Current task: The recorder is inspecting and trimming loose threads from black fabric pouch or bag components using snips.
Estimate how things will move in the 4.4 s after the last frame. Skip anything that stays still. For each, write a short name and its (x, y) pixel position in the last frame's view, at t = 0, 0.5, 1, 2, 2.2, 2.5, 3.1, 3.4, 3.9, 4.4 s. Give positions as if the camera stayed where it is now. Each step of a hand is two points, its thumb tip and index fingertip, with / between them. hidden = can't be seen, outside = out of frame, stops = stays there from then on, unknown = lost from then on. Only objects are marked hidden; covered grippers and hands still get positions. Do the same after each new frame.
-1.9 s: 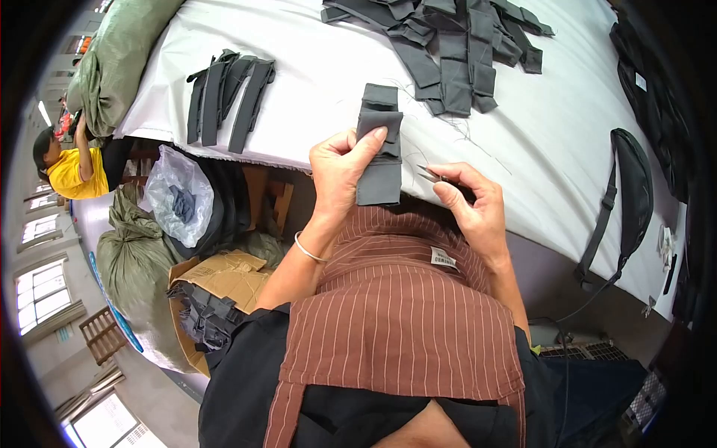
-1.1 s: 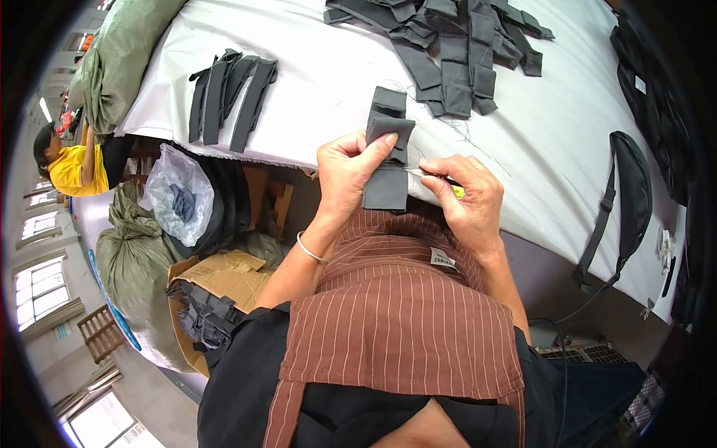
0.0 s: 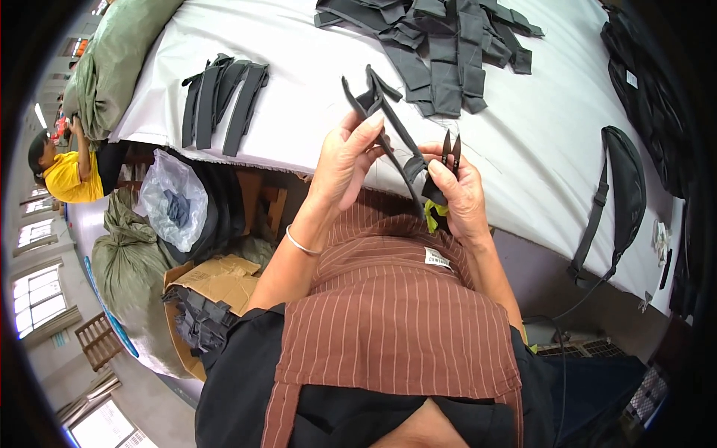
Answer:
black fabric strap piece: (392, 134) (394, 150) (398, 153) (396, 154) (391, 154) (393, 154) (390, 156) (390, 156) (388, 156) (318, 168)
thread snips with yellow-green ribbon: (450, 157) (457, 170) (435, 170) (434, 171) (423, 173) (421, 175) hidden hidden hidden (450, 148)
left hand: (377, 120)/(380, 107) (398, 144)/(398, 124) (406, 151)/(403, 128) (397, 152)/(399, 130) (391, 154)/(393, 129) (395, 157)/(394, 129) (393, 158)/(394, 130) (392, 160)/(393, 130) (392, 162)/(390, 128) (305, 159)/(319, 135)
right hand: (428, 162)/(418, 146) (439, 170)/(440, 155) (438, 175)/(436, 163) (434, 172)/(432, 166) (423, 177)/(428, 168) (418, 175)/(428, 174) (415, 174)/(423, 172) (411, 173)/(419, 171) (414, 173)/(419, 168) (442, 156)/(442, 143)

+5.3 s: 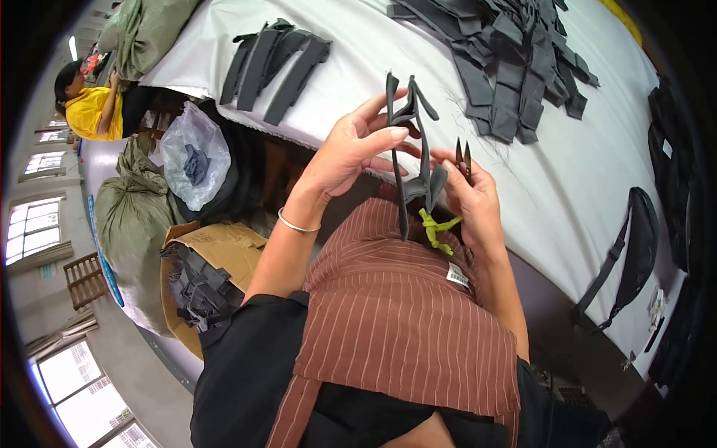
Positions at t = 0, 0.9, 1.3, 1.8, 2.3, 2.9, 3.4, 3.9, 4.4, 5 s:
black fabric strap piece: (414, 151) (420, 155) (394, 135) (258, 67) (266, 70) stops
black fabric strap piece: (534, 90) (534, 90) (534, 90) (534, 90) (534, 90) (533, 94) (522, 120) (497, 155) (492, 166) (477, 194)
thread snips with yellow-green ribbon: (464, 165) (481, 146) (490, 154) (506, 183) (503, 193) (524, 114) (501, 184) (547, 151) (518, 142) (516, 196)
left hand: (405, 131)/(405, 98) (431, 169)/(422, 107) (402, 152)/(398, 93) (271, 56)/(275, 32) (299, 53)/(297, 52) (484, 118)/(493, 112) (512, 111)/(521, 108) (469, 160)/(490, 142) (464, 170)/(489, 153) (471, 175)/(487, 163)
right hand: (443, 164)/(430, 156) (468, 148)/(478, 124) (479, 155)/(481, 136) (491, 182)/(497, 163) (489, 193)/(494, 171) (504, 117)/(539, 99) (481, 182)/(481, 164) (543, 156)/(547, 135) (526, 146)/(516, 136) (509, 198)/(516, 185)

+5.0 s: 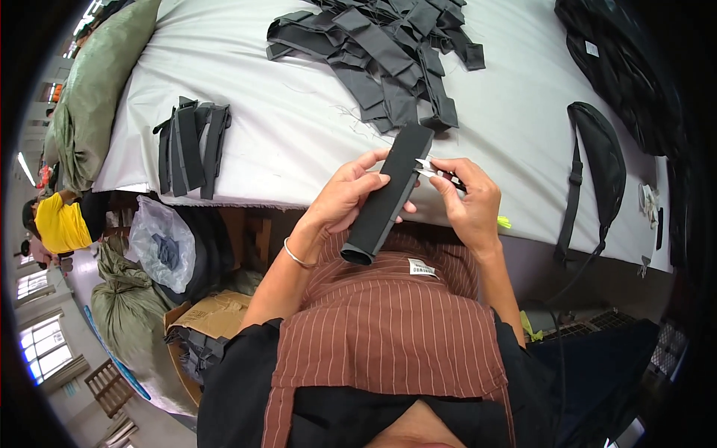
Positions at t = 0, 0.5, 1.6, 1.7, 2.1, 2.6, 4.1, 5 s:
black fabric strap piece: (388, 194) (396, 198) (386, 184) (383, 181) (384, 180) (384, 179) (392, 158) (396, 167)
thread snips with yellow-green ribbon: (440, 175) (436, 174) (418, 196) (439, 191) (434, 210) (435, 218) (427, 173) (437, 178)
left hand: (386, 176)/(401, 156) (392, 175)/(404, 160) (372, 163)/(388, 143) (369, 162)/(385, 140) (365, 161)/(385, 146) (365, 157)/(386, 147) (377, 163)/(405, 175) (396, 197)/(404, 190)
right hand: (434, 180)/(436, 164) (431, 175)/(437, 166) (410, 196)/(417, 189) (429, 192)/(435, 184) (420, 212)/(428, 202) (410, 230)/(421, 204) (403, 179)/(407, 166) (414, 170)/(417, 166)

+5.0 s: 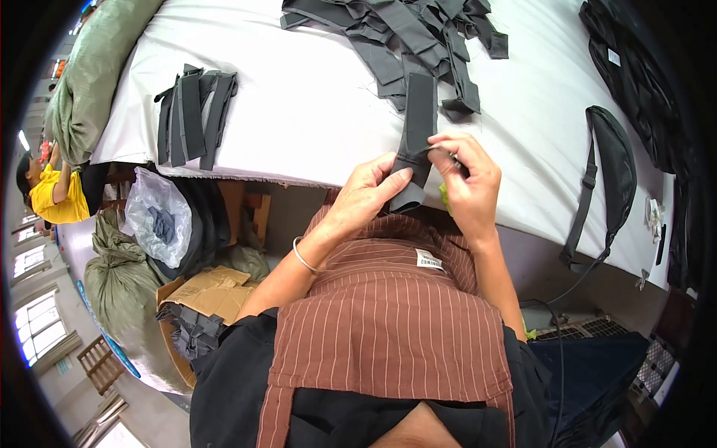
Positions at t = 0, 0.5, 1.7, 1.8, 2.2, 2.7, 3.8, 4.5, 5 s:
black fabric strap piece: (416, 146) (424, 158) (431, 150) (433, 153) (408, 168) (407, 158) (418, 153) (422, 153) (424, 155)
thread snips with yellow-green ribbon: (455, 162) (490, 122) (498, 169) (500, 170) (430, 214) (458, 179) (452, 167) (454, 205) (431, 214)
left hand: (409, 178)/(418, 172) (410, 175)/(418, 162) (415, 158)/(421, 145) (416, 164)/(421, 153) (396, 185)/(402, 161) (402, 177)/(399, 137) (408, 168)/(410, 164) (405, 162)/(413, 155) (424, 171)/(425, 164)
right hand: (431, 152)/(435, 148) (465, 121)/(466, 114) (467, 170)/(479, 155) (468, 169)/(481, 153) (429, 204)/(417, 191) (423, 174)/(427, 162) (431, 164)/(435, 156) (441, 205)/(445, 193) (430, 218)/(439, 206)

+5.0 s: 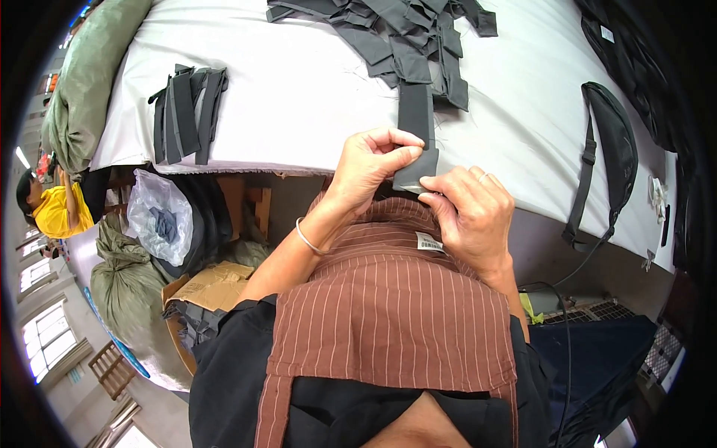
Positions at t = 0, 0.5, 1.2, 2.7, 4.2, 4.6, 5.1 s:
black fabric strap piece: (416, 134) (414, 127) (412, 134) (302, 127) (367, 166) (379, 165) (379, 166)
thread snips with yellow-green ribbon: (425, 193) (467, 144) (435, 190) (450, 87) (398, 130) (422, 122) (429, 128)
left hand: (416, 150)/(417, 143) (410, 118)/(408, 110) (390, 195)/(405, 172) (268, 95)/(262, 95) (357, 127)/(370, 125) (364, 112)/(383, 115) (363, 114)/(385, 119)
right hand: (424, 197)/(433, 184) (443, 143)/(449, 143) (423, 191)/(423, 176) (426, 91)/(426, 73) (402, 141)/(391, 115) (416, 130)/(407, 106) (418, 130)/(419, 109)

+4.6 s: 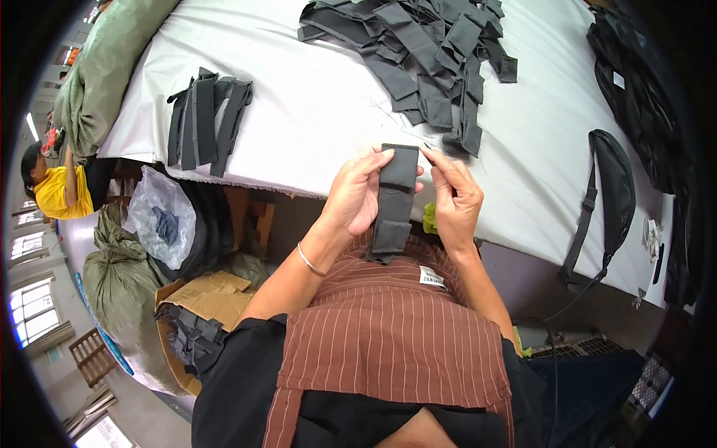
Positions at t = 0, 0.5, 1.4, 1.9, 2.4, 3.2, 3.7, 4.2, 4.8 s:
black fabric strap piece: (394, 202) (394, 202) (393, 203) (389, 206) (381, 194) (380, 196) (383, 198) (386, 202) (390, 204)
thread snips with yellow-green ribbon: (438, 164) (444, 170) (427, 160) (418, 184) (434, 188) (410, 194) (412, 193) (391, 192) (409, 190)
left hand: (386, 149)/(403, 154) (384, 151)/(404, 157) (385, 156)/(398, 144) (377, 148)/(391, 146) (373, 144)/(376, 154) (364, 143)/(378, 150) (368, 144)/(375, 154) (378, 152)/(379, 162) (382, 156)/(379, 169)
right hand: (432, 171)/(427, 148) (434, 171)/(437, 151) (429, 165)/(430, 155) (409, 186)/(409, 167) (421, 189)/(427, 175) (404, 199)/(409, 186) (405, 196)/(409, 186) (390, 197)/(395, 187) (400, 198)/(406, 182)

